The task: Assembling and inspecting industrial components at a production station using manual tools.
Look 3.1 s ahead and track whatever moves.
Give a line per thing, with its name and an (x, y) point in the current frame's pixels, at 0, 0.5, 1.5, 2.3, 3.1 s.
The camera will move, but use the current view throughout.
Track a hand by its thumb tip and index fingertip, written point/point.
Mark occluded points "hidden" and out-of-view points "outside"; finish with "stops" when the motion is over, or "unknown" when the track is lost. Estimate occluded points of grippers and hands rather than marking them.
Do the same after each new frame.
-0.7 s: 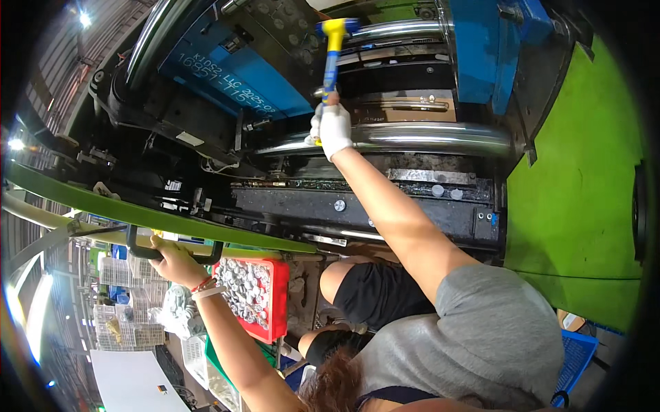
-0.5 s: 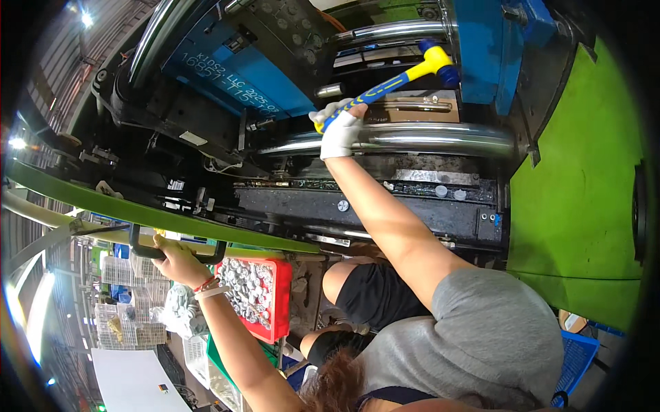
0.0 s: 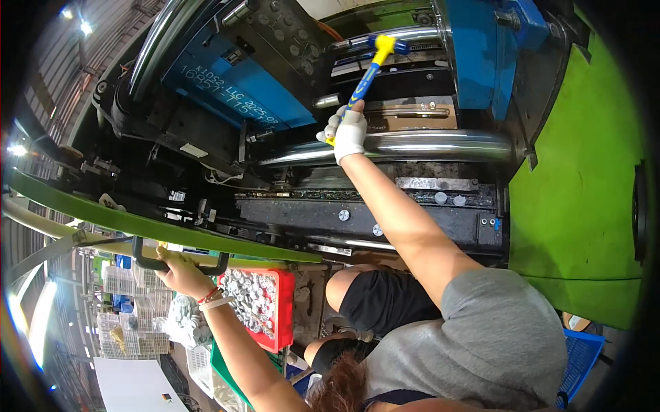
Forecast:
blue and yellow mallet: (366, 80) (332, 41) (319, 32) (319, 49) (367, 46)
right hand: (354, 99)/(338, 115) (337, 57)/(318, 77) (325, 43)/(309, 63) (326, 62)/(316, 79) (357, 62)/(341, 76)

